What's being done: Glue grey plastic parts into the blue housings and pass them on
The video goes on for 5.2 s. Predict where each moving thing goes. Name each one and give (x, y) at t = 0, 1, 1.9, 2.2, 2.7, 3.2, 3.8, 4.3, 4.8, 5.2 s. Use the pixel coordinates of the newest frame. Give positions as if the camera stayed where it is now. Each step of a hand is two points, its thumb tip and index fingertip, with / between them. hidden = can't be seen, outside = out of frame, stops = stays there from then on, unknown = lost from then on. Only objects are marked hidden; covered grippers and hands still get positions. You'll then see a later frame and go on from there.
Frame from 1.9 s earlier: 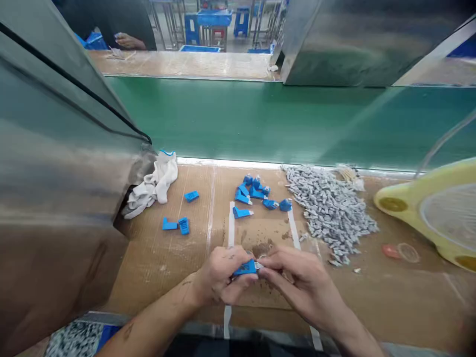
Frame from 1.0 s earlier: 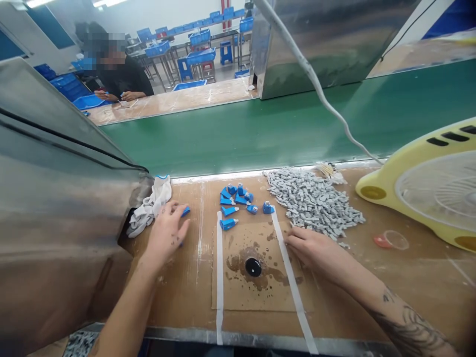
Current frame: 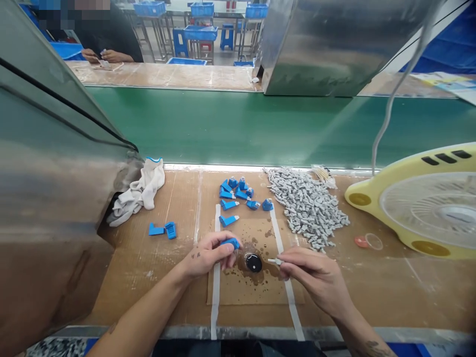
blue plastic housing: (231, 244) (232, 253) (235, 257) (232, 261) (227, 261) (231, 209) (224, 209) stops
blue plastic housing: (155, 230) (155, 230) (155, 230) (155, 230) (155, 230) (155, 230) (158, 232) (203, 232) (232, 253) (231, 252)
small grey plastic part: (274, 261) (262, 268) (250, 260) (246, 262) (241, 258) (236, 233) (232, 214) stops
small grey plastic part: hidden hidden hidden hidden hidden hidden (310, 246) (296, 263) (266, 267) (264, 267)
left hand: (235, 247)/(241, 249) (245, 267)/(247, 249) (245, 267)/(249, 254) (243, 276)/(246, 262) (240, 269)/(240, 258) (227, 215)/(232, 205) (154, 239)/(162, 227) (200, 236)/(205, 226) (239, 261)/(242, 252) (240, 260)/(243, 250)
right hand: (281, 263)/(275, 262) (271, 272)/(267, 274) (258, 262)/(252, 264) (250, 265)/(247, 268) (240, 258)/(240, 265) (308, 252)/(300, 246) (313, 259)/(304, 260) (298, 264)/(296, 258) (270, 269)/(266, 270) (268, 269)/(264, 269)

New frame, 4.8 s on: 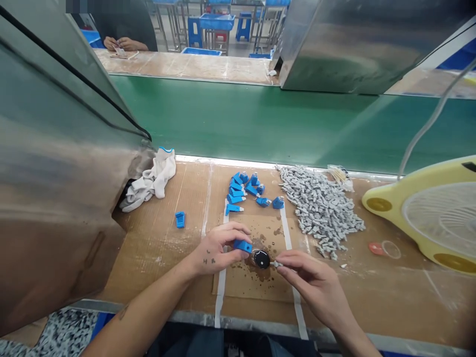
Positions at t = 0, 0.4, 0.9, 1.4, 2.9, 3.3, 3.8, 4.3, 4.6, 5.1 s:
blue plastic housing: (242, 246) (242, 245) (246, 244) (245, 254) (245, 204) stops
blue plastic housing: (180, 219) (180, 219) (180, 219) (180, 219) (180, 219) (180, 219) (209, 224) (236, 238) (236, 237) (240, 235)
small grey plastic part: (276, 264) (274, 263) (274, 262) (266, 256) (250, 204) stops
small grey plastic part: hidden hidden hidden hidden (324, 251) (317, 251) (317, 261) (294, 264) (278, 264) (272, 263)
left hand: (248, 255)/(252, 246) (250, 254)/(252, 244) (247, 251)/(256, 238) (252, 266)/(256, 254) (245, 208)/(244, 203) (187, 218)/(195, 209) (217, 225)/(216, 218) (244, 239)/(245, 232) (245, 235)/(244, 235) (247, 243)/(248, 234)
right hand: (280, 266)/(275, 266) (278, 265)/(273, 265) (278, 266)/(275, 264) (271, 261)/(269, 257) (331, 259)/(323, 249) (323, 257)/(317, 250) (318, 261)/(307, 256) (298, 263)/(294, 260) (282, 267)/(280, 268) (276, 266)/(273, 265)

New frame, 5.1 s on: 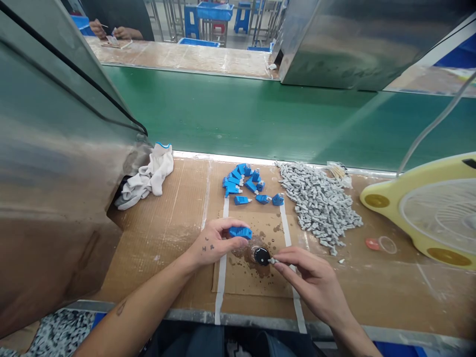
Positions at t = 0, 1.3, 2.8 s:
blue plastic housing: (240, 233) (244, 243) (235, 199)
small grey plastic part: (273, 261) (256, 245) (242, 198)
left hand: (248, 241)/(248, 232) (252, 252)/(255, 241) (240, 202)/(242, 196)
right hand: (277, 263)/(273, 263) (260, 249)/(256, 245) (317, 275)/(306, 268)

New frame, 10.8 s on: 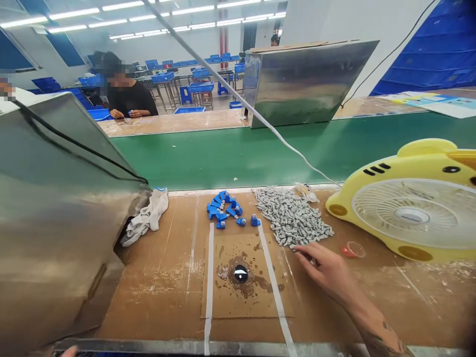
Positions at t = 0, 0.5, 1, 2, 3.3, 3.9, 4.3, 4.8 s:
blue plastic housing: hidden hidden (182, 248) (210, 253) (221, 263) (221, 269) (219, 262) (221, 230)
small grey plastic part: (295, 249) (275, 244) (264, 260) (248, 276) (230, 266) (228, 266) (227, 259) (227, 230)
right hand: (298, 252)/(293, 251) (278, 244)/(277, 243) (269, 264)/(266, 260) (254, 277)/(251, 285) (236, 267)/(230, 272) (228, 263)/(229, 272) (226, 259)/(226, 265) (296, 256)/(296, 250)

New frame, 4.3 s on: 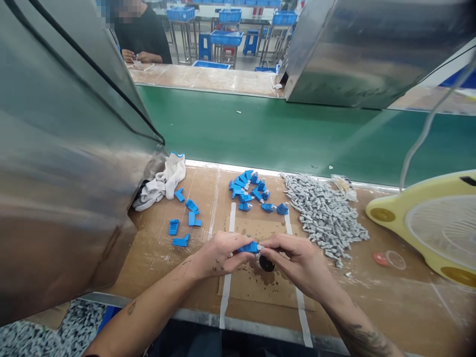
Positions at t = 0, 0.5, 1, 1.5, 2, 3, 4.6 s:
blue plastic housing: (248, 248) (244, 212) stops
blue plastic housing: (181, 241) (181, 241) (182, 248) (247, 240) (241, 238) (242, 238) (242, 245)
small grey plastic part: (260, 248) (252, 213) stops
small grey plastic part: hidden hidden (328, 254) (326, 263) (298, 275) (278, 267) (255, 246)
left hand: (257, 259)/(259, 249) (243, 217)/(244, 208) (183, 252)/(185, 242) (252, 250)/(254, 241) (242, 244)/(249, 235) (250, 248)/(256, 236) (244, 250)/(251, 241)
right hand: (263, 249)/(260, 254) (329, 255)/(325, 247) (336, 259)/(325, 254) (320, 263)/(319, 261) (296, 279)/(297, 274) (282, 269)/(279, 271) (260, 250)/(256, 249)

